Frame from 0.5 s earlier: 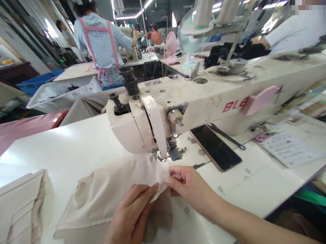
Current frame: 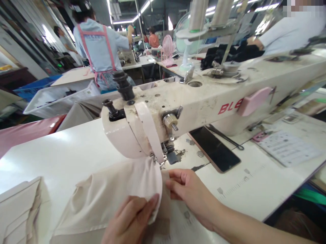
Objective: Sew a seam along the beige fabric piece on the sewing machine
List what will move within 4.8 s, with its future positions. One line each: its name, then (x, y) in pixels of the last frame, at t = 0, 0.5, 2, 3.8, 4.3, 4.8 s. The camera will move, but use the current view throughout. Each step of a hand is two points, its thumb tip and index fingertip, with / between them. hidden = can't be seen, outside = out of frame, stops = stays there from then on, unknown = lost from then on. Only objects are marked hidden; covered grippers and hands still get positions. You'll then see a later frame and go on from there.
beige fabric piece: (117, 200) (117, 197) (122, 197) (124, 203) (123, 204) (117, 200)
left hand: (147, 216)/(158, 197) (160, 219)/(167, 206) (112, 186)/(118, 182) unknown
right hand: (163, 187)/(156, 184) (164, 185)/(157, 182) (164, 183)/(163, 184) (165, 185)/(155, 175) (165, 187)/(155, 175) (163, 193)/(149, 185)

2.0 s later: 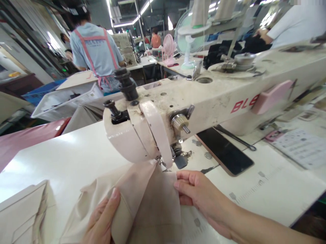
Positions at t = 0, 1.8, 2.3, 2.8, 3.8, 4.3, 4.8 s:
beige fabric piece: (127, 203) (129, 210) (128, 211) (123, 208) (119, 191) (125, 192) (125, 194)
right hand: (171, 188)/(170, 189) (172, 190)/(161, 178) (172, 192)/(161, 179) (171, 199)/(156, 190) (157, 214)/(145, 195) (165, 204)/(155, 200) (166, 188)/(156, 193)

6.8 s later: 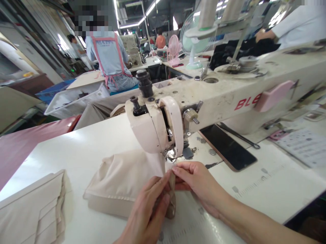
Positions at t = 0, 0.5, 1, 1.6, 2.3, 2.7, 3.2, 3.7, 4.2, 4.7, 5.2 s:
beige fabric piece: (131, 183) (134, 181) (128, 187) (128, 185) (127, 186) (127, 188) (127, 188) (126, 187) (127, 189) (128, 187) (125, 187)
left hand: (169, 198)/(175, 175) (160, 211)/(163, 221) (165, 168)/(173, 170) (168, 168)/(170, 167) (167, 165)/(166, 172) (168, 166)/(167, 172) (169, 169)/(172, 169) (167, 167)/(164, 172) (164, 163)/(162, 170) (162, 157)/(163, 162) (162, 153)/(160, 157)
right hand: (170, 169)/(170, 176) (172, 167)/(173, 175) (174, 174)/(169, 177) (173, 172)/(166, 175) (171, 175)/(166, 178) (170, 171)/(174, 182) (174, 173)/(180, 183) (175, 173)/(173, 179) (175, 182)/(166, 170) (180, 180)/(163, 163) (184, 178)/(167, 166)

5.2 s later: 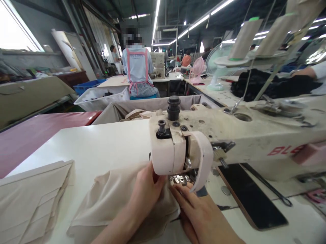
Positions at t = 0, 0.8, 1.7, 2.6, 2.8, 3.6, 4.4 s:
beige fabric piece: (123, 202) (118, 209) (122, 196) (121, 195) stops
left hand: (169, 175)/(166, 178) (176, 226)/(180, 210) (167, 194)/(178, 194) (170, 195)/(177, 194) (174, 195)/(177, 196) (171, 193)/(173, 199) (169, 189)/(175, 196)
right hand: (188, 213)/(171, 191) (184, 233)/(169, 220) (190, 220)/(172, 200) (190, 222)/(172, 200) (194, 222)/(173, 200) (195, 222)/(174, 197) (194, 211)/(171, 191)

